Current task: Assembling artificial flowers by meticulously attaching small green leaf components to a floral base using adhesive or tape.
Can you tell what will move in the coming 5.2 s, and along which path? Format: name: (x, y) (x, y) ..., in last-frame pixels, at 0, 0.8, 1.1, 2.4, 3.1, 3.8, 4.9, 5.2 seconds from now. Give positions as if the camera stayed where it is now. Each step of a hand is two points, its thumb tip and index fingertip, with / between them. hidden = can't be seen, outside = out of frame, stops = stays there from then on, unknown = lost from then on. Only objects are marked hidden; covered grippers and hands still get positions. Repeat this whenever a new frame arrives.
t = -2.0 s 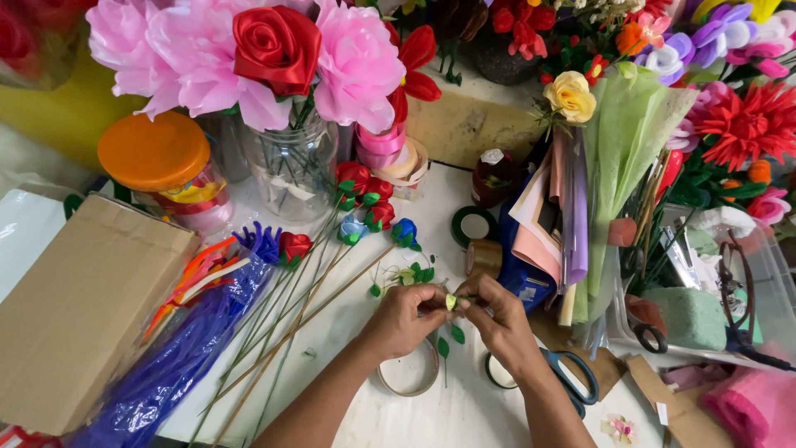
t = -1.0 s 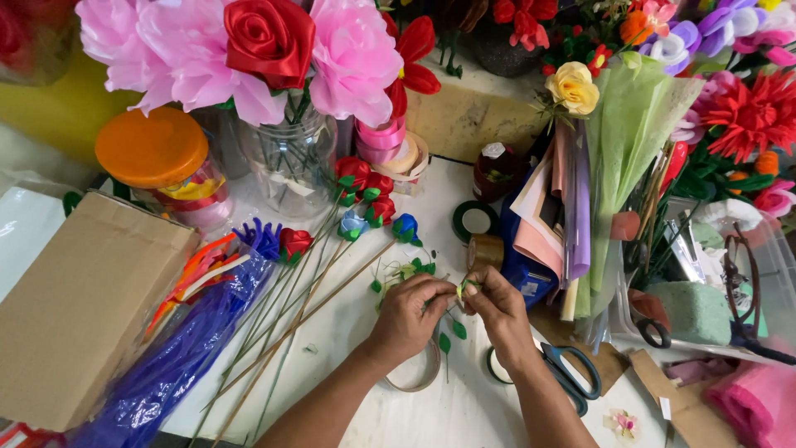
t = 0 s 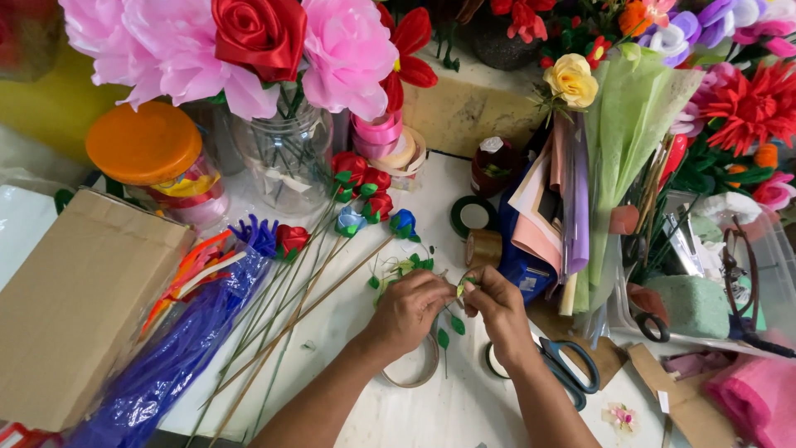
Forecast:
small green artificial leaf sprig: (463, 290) (456, 281) (451, 274) (445, 274) stops
left hand: (447, 294)/(455, 291) (451, 288)/(452, 295) (448, 284)/(449, 292) (444, 288)/(455, 283) (448, 294)/(449, 303) (444, 284)/(437, 296) (444, 289)/(437, 311) (445, 291)/(445, 305)
right hand: (467, 287)/(468, 294) (465, 285)/(460, 288) (463, 286)/(460, 290) (448, 297)/(436, 300) (448, 299)/(439, 303) (461, 285)/(452, 284) (444, 299)/(431, 314) (446, 306)/(440, 313)

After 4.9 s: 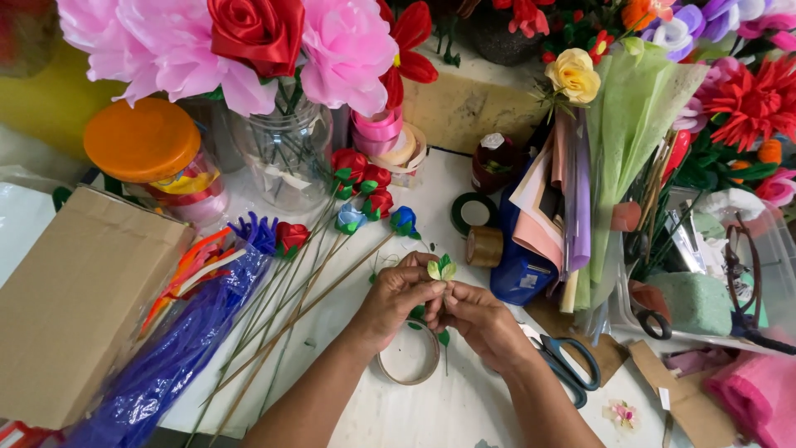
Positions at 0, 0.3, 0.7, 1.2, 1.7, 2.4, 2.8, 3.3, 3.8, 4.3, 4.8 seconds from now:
small green artificial leaf sprig: (442, 270) (442, 272) (438, 270) (438, 263) (441, 264) (426, 213) (431, 204) (461, 193) (460, 183) (464, 181) (483, 201)
left hand: (444, 286)/(437, 309) (445, 288)/(445, 302) (442, 286)/(446, 296) (442, 277)/(445, 272) (446, 277)/(446, 282) (435, 226)/(441, 229) (443, 222)/(448, 214) (474, 210)/(483, 201) (477, 201)/(484, 204) (484, 196)/(489, 196) (504, 220)/(509, 222)
right hand: (444, 296)/(431, 312) (445, 303)/(440, 310) (445, 304)/(439, 306) (439, 294)/(449, 300) (448, 292)/(451, 297) (453, 279)/(447, 283) (448, 289)/(443, 290) (452, 286)/(442, 292) (511, 260)/(501, 260) (514, 241)/(495, 243) (513, 254)/(493, 251)

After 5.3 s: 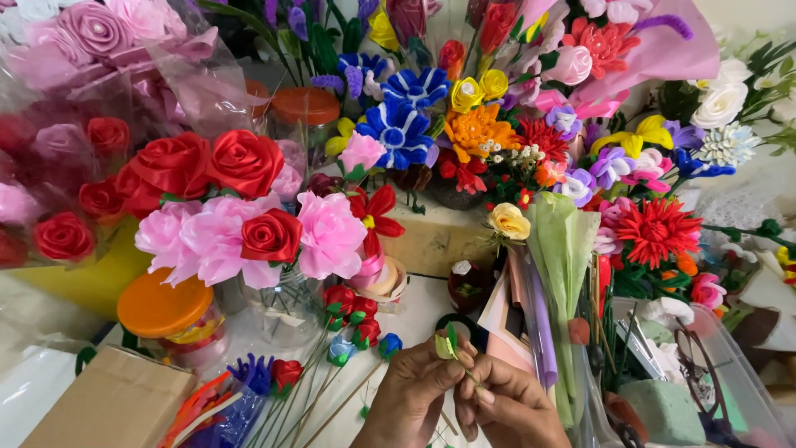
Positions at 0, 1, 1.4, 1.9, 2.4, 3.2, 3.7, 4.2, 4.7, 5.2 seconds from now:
small green artificial leaf sprig: (446, 345) (455, 347) (452, 337) (461, 342) (468, 348) (465, 344) (474, 348) (477, 350) (467, 343) (464, 342)
right hand: (478, 388)/(465, 394) (476, 385)/(478, 396) (472, 381)/(467, 384) (476, 370)/(470, 379) (489, 373)/(490, 386) (478, 377)/(480, 387) (484, 380)/(479, 390) (491, 375)/(497, 393) (493, 369)/(490, 374) (489, 377)/(488, 386)

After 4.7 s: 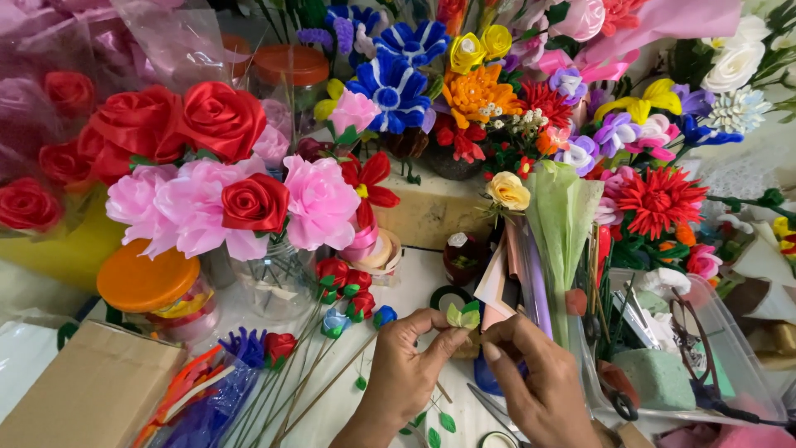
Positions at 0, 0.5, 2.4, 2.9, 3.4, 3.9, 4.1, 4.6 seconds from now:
small green artificial leaf sprig: (463, 317) (460, 316) (442, 309) (451, 318) (460, 324) (452, 317) (456, 326) (445, 315)
left hand: (466, 328)/(467, 332) (462, 327)/(464, 330) (452, 328)/(453, 334) (465, 335)/(462, 352) (474, 338)/(474, 344) (467, 335)/(468, 335) (468, 340)/(468, 345) (460, 330)/(463, 333)
right hand: (489, 343)/(486, 349) (484, 351)/(484, 360) (477, 413)/(496, 371) (473, 351)/(469, 343) (498, 333)/(482, 341) (477, 342)/(475, 347) (477, 352)/(471, 363) (460, 352)/(461, 350)

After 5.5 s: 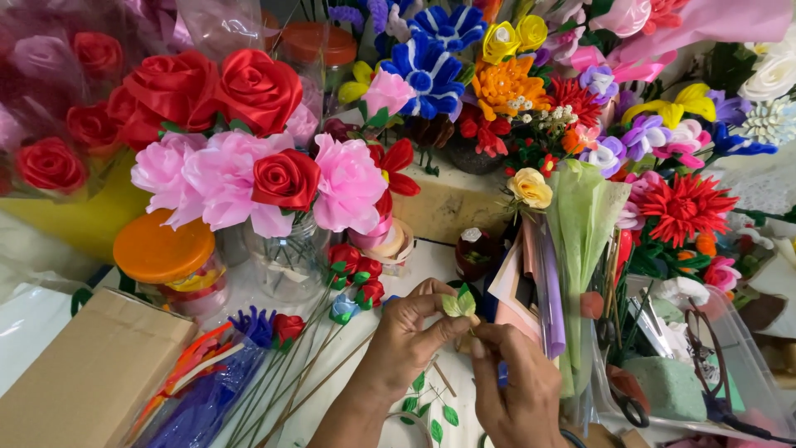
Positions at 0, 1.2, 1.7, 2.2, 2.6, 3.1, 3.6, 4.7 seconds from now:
small green artificial leaf sprig: (459, 304) (493, 327) (492, 319) (497, 327) (505, 344) (497, 354) (490, 338) (493, 358)
left hand: (469, 318)/(475, 319) (485, 335)/(491, 338) (484, 325)/(488, 329) (488, 337)/(500, 336) (500, 358)/(501, 363) (492, 364)/(496, 364) (485, 347)/(487, 340) (486, 367)/(482, 380)
right hand: (481, 342)/(477, 339) (511, 334)/(501, 333) (504, 330)/(503, 339) (505, 331)/(496, 329) (497, 346)/(496, 344) (514, 334)/(490, 335) (508, 326)/(502, 341) (517, 352)/(500, 344)

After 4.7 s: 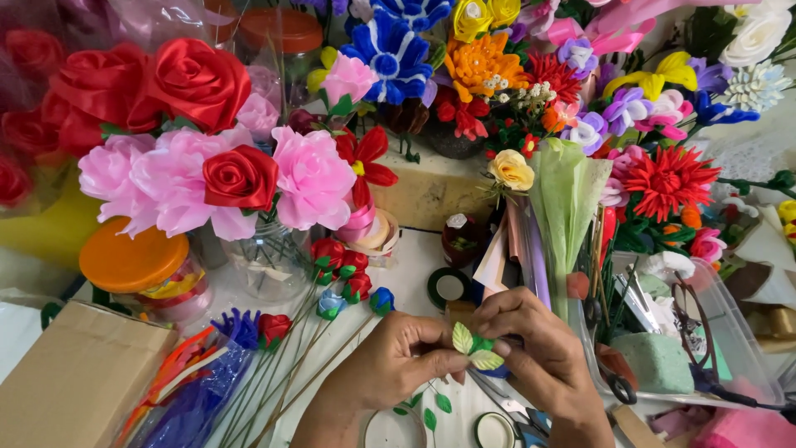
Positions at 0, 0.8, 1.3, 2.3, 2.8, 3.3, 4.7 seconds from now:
small green artificial leaf sprig: (476, 348) (480, 377) (469, 355) (466, 349) (465, 338) (475, 340) (467, 322)
left hand: (470, 359)/(467, 371) (472, 382)/(481, 380) (461, 362)/(460, 365) (464, 350)/(455, 360) (465, 345)/(443, 359) (468, 347)/(462, 358) (470, 336)/(472, 335)
right hand: (499, 342)/(483, 334) (487, 363)/(492, 375) (489, 339)/(473, 350) (478, 349)/(495, 372) (482, 344)/(486, 357) (478, 332)/(483, 344) (482, 327)/(481, 333)

